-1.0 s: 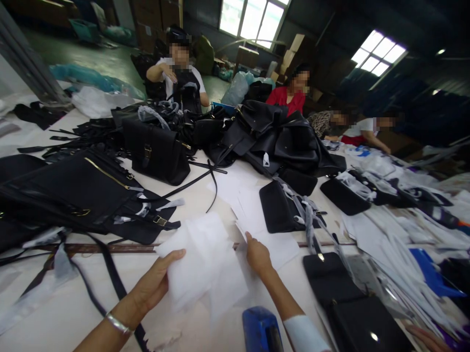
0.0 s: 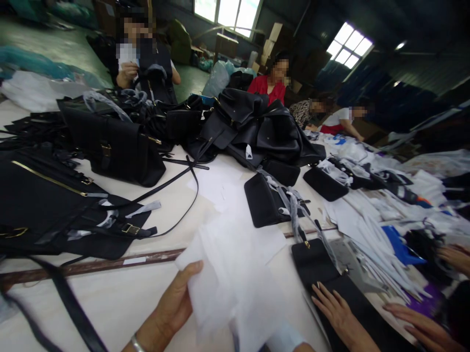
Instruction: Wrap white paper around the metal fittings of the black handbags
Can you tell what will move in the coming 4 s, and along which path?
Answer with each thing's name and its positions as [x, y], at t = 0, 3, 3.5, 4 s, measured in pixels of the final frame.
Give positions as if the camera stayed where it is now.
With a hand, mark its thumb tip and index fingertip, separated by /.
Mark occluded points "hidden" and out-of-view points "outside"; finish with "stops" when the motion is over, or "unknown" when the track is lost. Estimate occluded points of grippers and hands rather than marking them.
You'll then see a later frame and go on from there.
stack of thin white tissue paper: [229, 279] [216, 265] [205, 269] [205, 267]
large white paper sheet: [236, 200] [236, 200] [234, 218] [235, 216]
left hand: [200, 261]/[207, 254] [205, 257]/[202, 234] [233, 268]/[232, 249] [233, 268]/[232, 249]

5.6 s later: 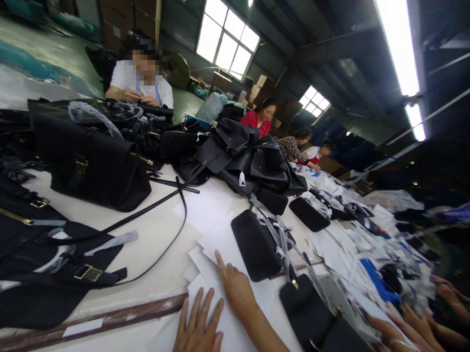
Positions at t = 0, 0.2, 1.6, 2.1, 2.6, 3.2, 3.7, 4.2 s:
large white paper sheet: [228, 266] [230, 273] [236, 331] stops
white paper sheet: [206, 207] [206, 207] [207, 202] [209, 200] [162, 227] [207, 244] stops
thin black leather strap: [170, 244] [170, 244] [170, 244] [170, 244] [183, 271] [187, 289] [189, 277] [174, 265]
right hand: [231, 277]/[218, 253] [227, 294]/[216, 267] [197, 232]/[197, 212] [204, 221]/[202, 214] [200, 240]/[198, 239] [220, 283]/[212, 276] [211, 283]/[205, 272] [208, 288]/[203, 274]

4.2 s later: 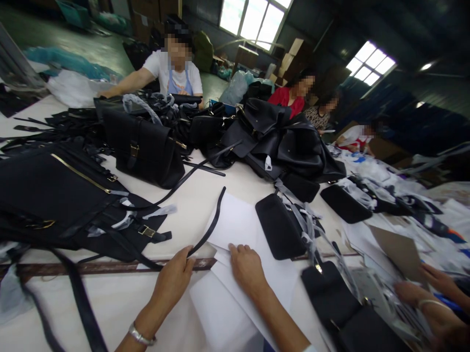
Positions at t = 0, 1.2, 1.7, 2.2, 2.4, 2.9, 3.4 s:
stack of thin white tissue paper: [219, 315] [219, 315] [219, 315] [219, 315] [225, 318] [226, 303] [225, 304]
right hand: [236, 255]/[231, 243] outside outside outside outside/[253, 334] [247, 342]/[248, 311] [238, 338]/[239, 302]

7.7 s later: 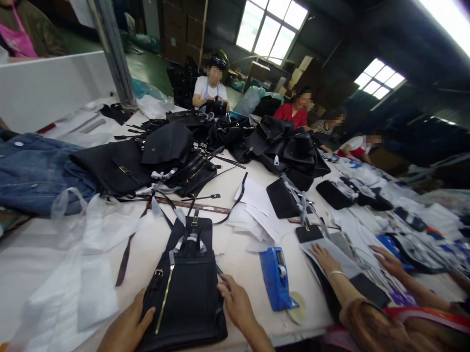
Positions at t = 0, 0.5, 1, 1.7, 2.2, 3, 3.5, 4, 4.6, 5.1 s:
black backpack with gold zipper: [186, 291] [186, 295] [189, 301] [172, 303] stops
small white tissue piece: hidden hidden hidden [148, 306] [143, 300] [143, 295] [143, 296] [147, 292] [148, 284] [151, 281]
left hand: [151, 303]/[151, 286] [155, 301]/[156, 290] [156, 287]/[162, 277] [140, 293]/[142, 261] [133, 284]/[151, 271] [139, 280]/[149, 265] [140, 277]/[151, 263] [142, 275]/[156, 261] [150, 274]/[160, 258] [155, 283]/[161, 259]

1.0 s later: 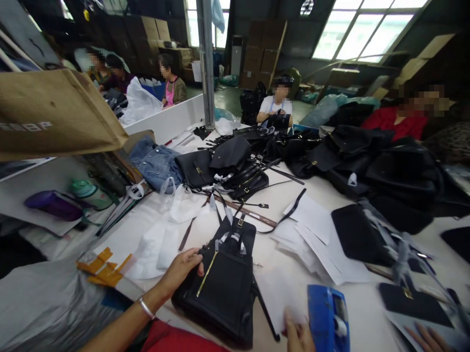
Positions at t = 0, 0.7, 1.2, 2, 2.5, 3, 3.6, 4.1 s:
black backpack with gold zipper: [222, 286] [209, 279] stops
small white tissue piece: hidden [195, 267] [192, 263] [193, 259] [192, 260] [196, 257] [197, 253] [199, 252]
left hand: [202, 256]/[206, 253] [192, 254]/[197, 233] [189, 247]/[201, 245] [193, 246]/[200, 240] [194, 244]/[202, 239] [195, 243]/[205, 239] [199, 246]/[208, 238] [201, 253]/[208, 240]

